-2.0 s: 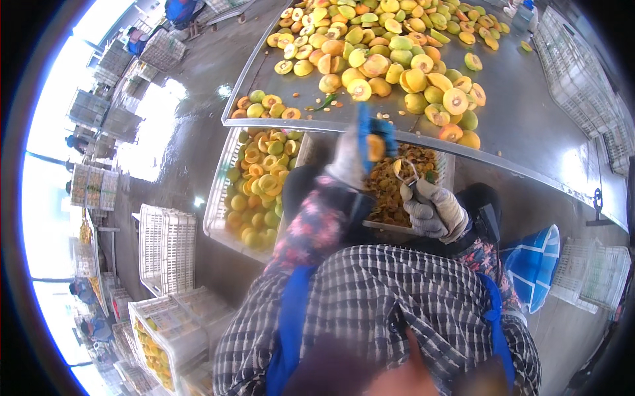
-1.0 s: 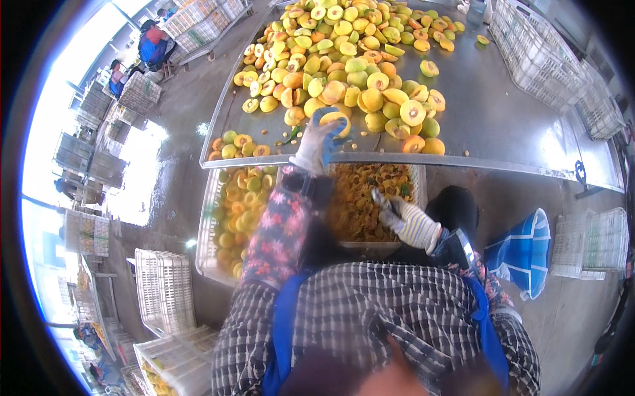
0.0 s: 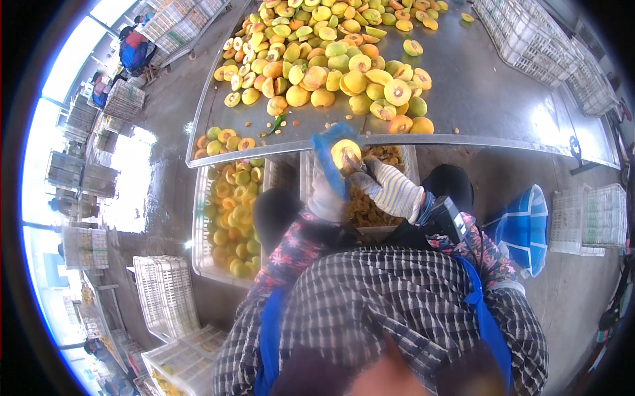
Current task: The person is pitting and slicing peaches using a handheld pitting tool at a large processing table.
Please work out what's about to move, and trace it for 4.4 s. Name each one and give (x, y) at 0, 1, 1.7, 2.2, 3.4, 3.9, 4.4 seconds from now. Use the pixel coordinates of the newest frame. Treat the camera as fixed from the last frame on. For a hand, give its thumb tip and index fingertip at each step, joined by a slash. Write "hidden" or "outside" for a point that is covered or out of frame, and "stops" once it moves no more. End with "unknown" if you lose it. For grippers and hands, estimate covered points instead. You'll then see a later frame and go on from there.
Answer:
metal pitting tool: (354, 166) (361, 176) (379, 199) (386, 194) (374, 164) (370, 166) (363, 179)
yellow-orange peach half: (345, 153) (355, 166) hidden hidden hidden hidden hidden
yellow peach half: (397, 92) (397, 92) (397, 92) (402, 95) (347, 156) (353, 157) (354, 162)
left hand: (354, 149)/(337, 129) (355, 146)/(369, 142) (268, 146)/(261, 136) (399, 100)/(382, 79) (347, 145)/(357, 133) (353, 148)/(350, 130) (362, 155)/(354, 137)
right hand: (357, 180)/(356, 165) (364, 180)/(361, 201) (387, 210)/(381, 196) (386, 208)/(385, 196) (379, 178)/(381, 164) (371, 184)/(367, 156) (364, 193)/(364, 172)

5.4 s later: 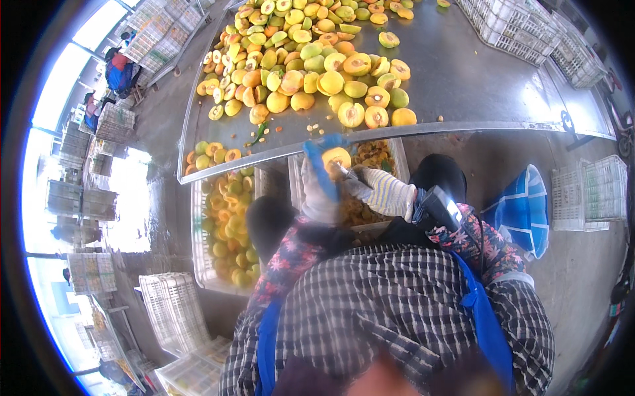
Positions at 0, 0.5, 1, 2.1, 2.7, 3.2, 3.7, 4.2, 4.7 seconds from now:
metal pitting tool: (346, 172) (351, 177) (357, 179) (373, 176) (383, 169) (388, 173) (366, 153) (357, 170) (349, 172)
yellow peach half: (336, 160) (345, 167) (354, 168) (357, 173) hidden hidden hidden hidden hidden
pale yellow peach half: (351, 114) (351, 114) (351, 114) (351, 114) (351, 114) (355, 115) (333, 142) (335, 157) (334, 158)
left hand: (335, 155)/(326, 138) (325, 135)/(349, 146) (335, 140)/(355, 147) (321, 149)/(351, 152) (242, 185)/(236, 175) (359, 119)/(351, 99) (339, 138)/(331, 117) (354, 155)/(329, 126) (337, 146)/(329, 134)
right hand: (348, 187)/(344, 182) (352, 184)/(347, 200) (357, 188)/(355, 201) (369, 195)/(369, 192) (383, 184)/(382, 185) (385, 187)/(384, 184) (366, 174)/(369, 163) (362, 177)/(365, 160) (351, 188)/(349, 164)

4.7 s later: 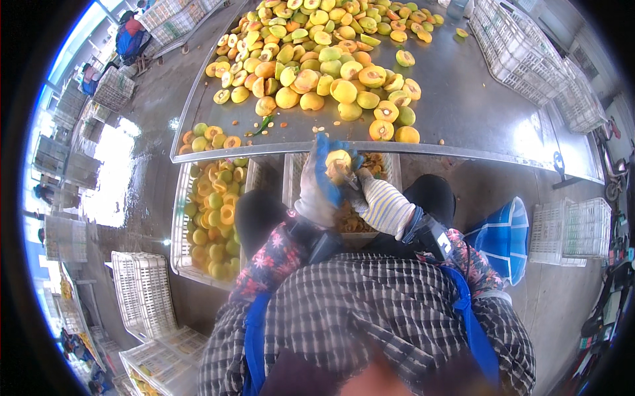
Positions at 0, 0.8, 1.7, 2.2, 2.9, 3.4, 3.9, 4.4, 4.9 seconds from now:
metal pitting tool: (350, 179) (340, 185) (347, 188) (344, 190) (354, 194) (360, 197) (371, 194) (374, 196) (387, 168)
pale yellow peach half: (338, 163) (334, 165) (343, 175) (341, 176) (348, 182) (348, 173) hidden hidden hidden
orange peach half: (381, 131) (381, 131) (381, 131) (381, 131) (381, 131) (381, 131) (381, 131) (380, 130) (361, 142)
left hand: (344, 153)/(336, 139) (323, 161)/(327, 148) (349, 163)/(353, 161) (337, 157)/(345, 156) (332, 150)/(352, 160) (331, 146)/(346, 154) (248, 155)/(247, 149) (385, 131)/(368, 120) (355, 138)/(360, 129)
right hand: (350, 195)/(351, 172) (340, 200)/(333, 187) (343, 201)/(340, 207) (341, 207)/(334, 213) (353, 202)/(348, 216) (358, 210)/(352, 210) (370, 210)/(370, 206) (373, 211)/(371, 206) (386, 184)/(381, 178)

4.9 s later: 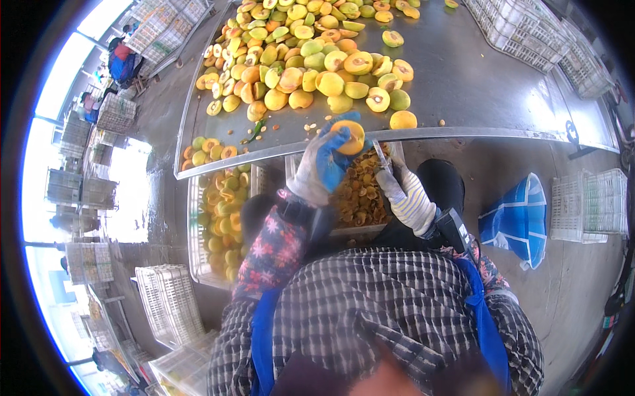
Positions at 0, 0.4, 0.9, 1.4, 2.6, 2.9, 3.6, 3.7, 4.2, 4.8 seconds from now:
metal pitting tool: (381, 158) (354, 173) (351, 180) (346, 173) (360, 177) (359, 203) (355, 203) (359, 202) (355, 160) (341, 173)
orange peach half: (347, 137) (329, 166) (329, 171) (327, 161) (307, 167) (223, 201) hidden hidden hidden hidden
yellow peach half: (330, 84) (330, 84) (330, 84) (330, 84) (330, 84) (330, 84) (330, 84) (338, 83) (319, 136) (328, 160)
left hand: (342, 133)/(347, 122) (347, 160)/(339, 139) (327, 147)/(346, 156) (329, 146)/(339, 138) (279, 149)/(309, 143) (220, 190)/(220, 181) (340, 96)/(339, 69) (348, 93)/(347, 69) (332, 145)/(322, 120) (334, 157)/(327, 141)
right hand: (381, 177)/(376, 170) (362, 186)/(368, 172) (358, 195)/(355, 156) (348, 190)/(342, 173) (372, 185)/(366, 200) (367, 215)/(363, 211) (362, 214)/(358, 215) (365, 215)/(360, 216) (359, 179)/(357, 161) (351, 189)/(351, 176)

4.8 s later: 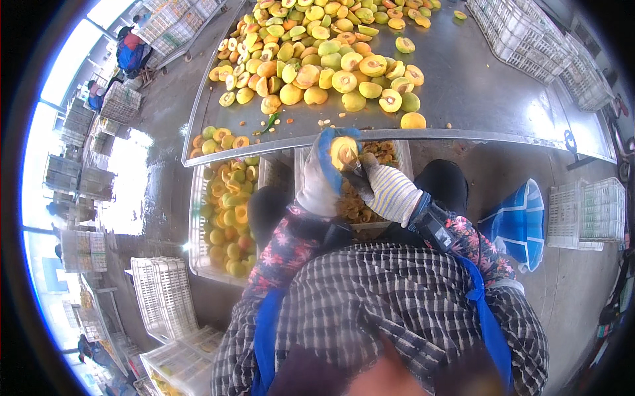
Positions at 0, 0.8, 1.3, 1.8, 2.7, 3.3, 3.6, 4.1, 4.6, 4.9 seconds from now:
metal pitting tool: (353, 167) (357, 171) (352, 178) (378, 185) (374, 188) (357, 155) (353, 163) (347, 175) (349, 174) (353, 172)
yellow peach half: (343, 152) (343, 160) (347, 165) hidden hidden hidden hidden hidden hidden hidden
yellow-green peach half with orange flesh: (370, 90) (370, 90) (370, 90) (370, 90) (370, 90) (342, 140) (342, 148) (336, 158) (343, 161) (345, 160)
left hand: (350, 149)/(344, 134) (340, 150)/(349, 128) (328, 128)/(354, 143) (259, 164)/(254, 153) (363, 108)/(350, 88) (351, 140)/(346, 124) (348, 146)/(344, 129) (328, 135)/(342, 135) (338, 143)/(343, 138) (336, 136)/(353, 140)
right hand: (363, 182)/(363, 170) (361, 184)/(356, 176) (361, 179)/(356, 198) (381, 198)/(380, 191) (384, 201)/(379, 189) (361, 168)/(364, 148) (359, 179)/(363, 162) (356, 190)/(354, 174) (351, 192)/(346, 177) (354, 186)/(349, 192)

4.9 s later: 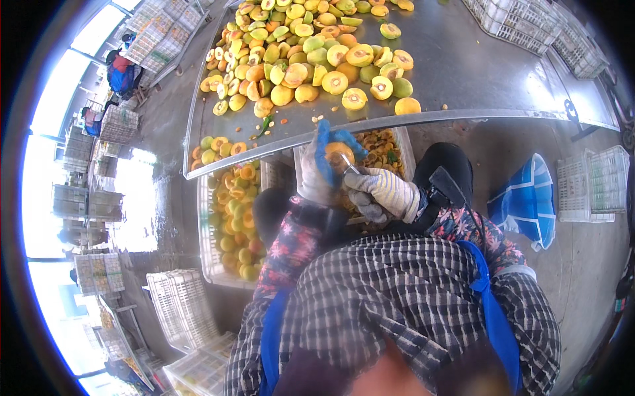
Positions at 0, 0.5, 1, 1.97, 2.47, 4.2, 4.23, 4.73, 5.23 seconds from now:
metal pitting tool: (349, 166) (359, 168) (371, 178) (361, 144) (353, 163) (359, 167) (359, 167) (355, 165) (354, 171)
yellow-green peach half: (354, 99) (354, 99) (354, 99) (340, 131) (343, 146) (342, 147) (341, 148) (341, 151) (346, 158)
left hand: (328, 132)/(347, 134) (330, 127)/(345, 134) (240, 171)/(229, 166) (346, 130)/(343, 113) (320, 125)/(341, 125) (328, 148)/(334, 134) (329, 149)/(336, 136) (326, 143)/(333, 129) (327, 126)/(353, 142)
right hand: (351, 180)/(348, 187) (361, 179)/(363, 193) (376, 194)/(367, 179) (366, 160)/(367, 140) (364, 173)/(367, 161) (363, 178)/(354, 165) (367, 181)/(359, 170) (357, 182)/(350, 170) (354, 185)/(350, 176)

